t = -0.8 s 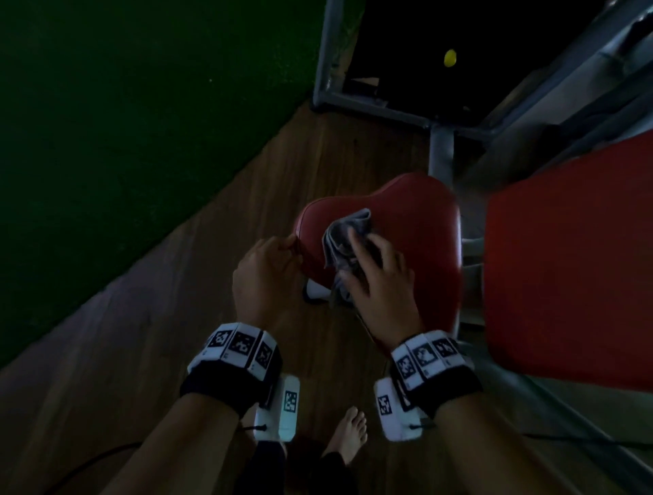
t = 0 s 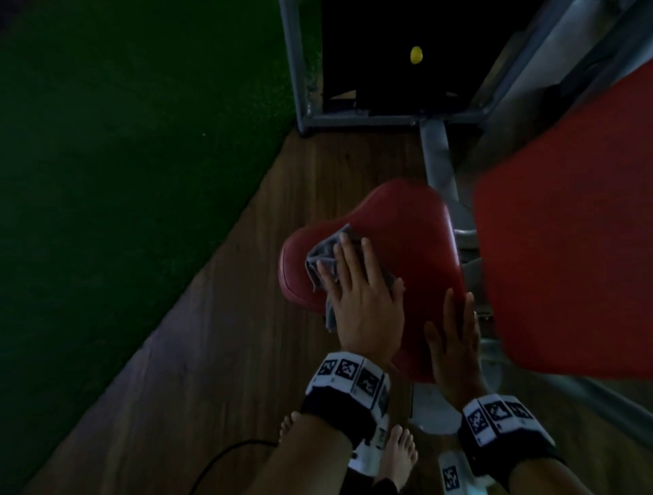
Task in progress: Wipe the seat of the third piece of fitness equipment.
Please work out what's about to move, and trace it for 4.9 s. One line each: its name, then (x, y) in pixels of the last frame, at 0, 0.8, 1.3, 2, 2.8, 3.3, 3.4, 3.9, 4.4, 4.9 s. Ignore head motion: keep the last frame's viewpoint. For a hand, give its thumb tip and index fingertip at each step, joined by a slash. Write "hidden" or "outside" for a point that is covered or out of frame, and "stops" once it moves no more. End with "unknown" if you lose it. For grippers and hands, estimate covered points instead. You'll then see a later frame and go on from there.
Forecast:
gray cleaning cloth: (335, 269) (303, 264) (297, 264) (304, 302) (308, 302) (361, 335) (364, 339) (372, 340) (366, 332) (375, 331)
left hand: (398, 278)/(362, 242) (307, 260)/(288, 230) (300, 256)/(285, 238) (317, 294)/(275, 287) (322, 305)/(285, 303) (374, 337)/(347, 320) (374, 340)/(350, 320) (384, 344)/(352, 322) (381, 339)/(337, 323) (399, 340)/(354, 321)
right hand: (428, 323)/(446, 293) (430, 324)/(448, 287) (431, 323)/(447, 287) (428, 324)/(445, 287) (447, 332)/(457, 295) (460, 360)/(474, 320) stops

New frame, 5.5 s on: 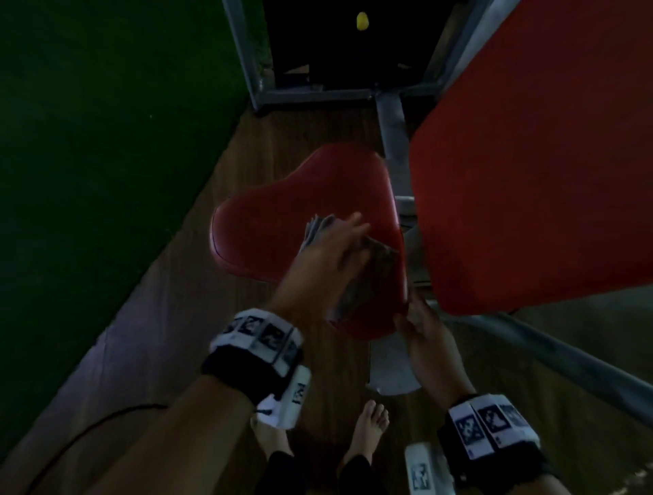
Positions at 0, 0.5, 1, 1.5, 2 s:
gray cleaning cloth: (352, 267) (339, 262) (362, 320) (364, 313) (359, 314)
left hand: (362, 250)/(369, 223) (254, 237)/(228, 192) (253, 237)/(226, 191) (252, 236)/(227, 190) (248, 235)/(226, 190)
right hand: (392, 309)/(397, 277) (336, 264)/(370, 232) (363, 321)/(406, 328) (364, 315)/(410, 322) (359, 306)/(404, 324)

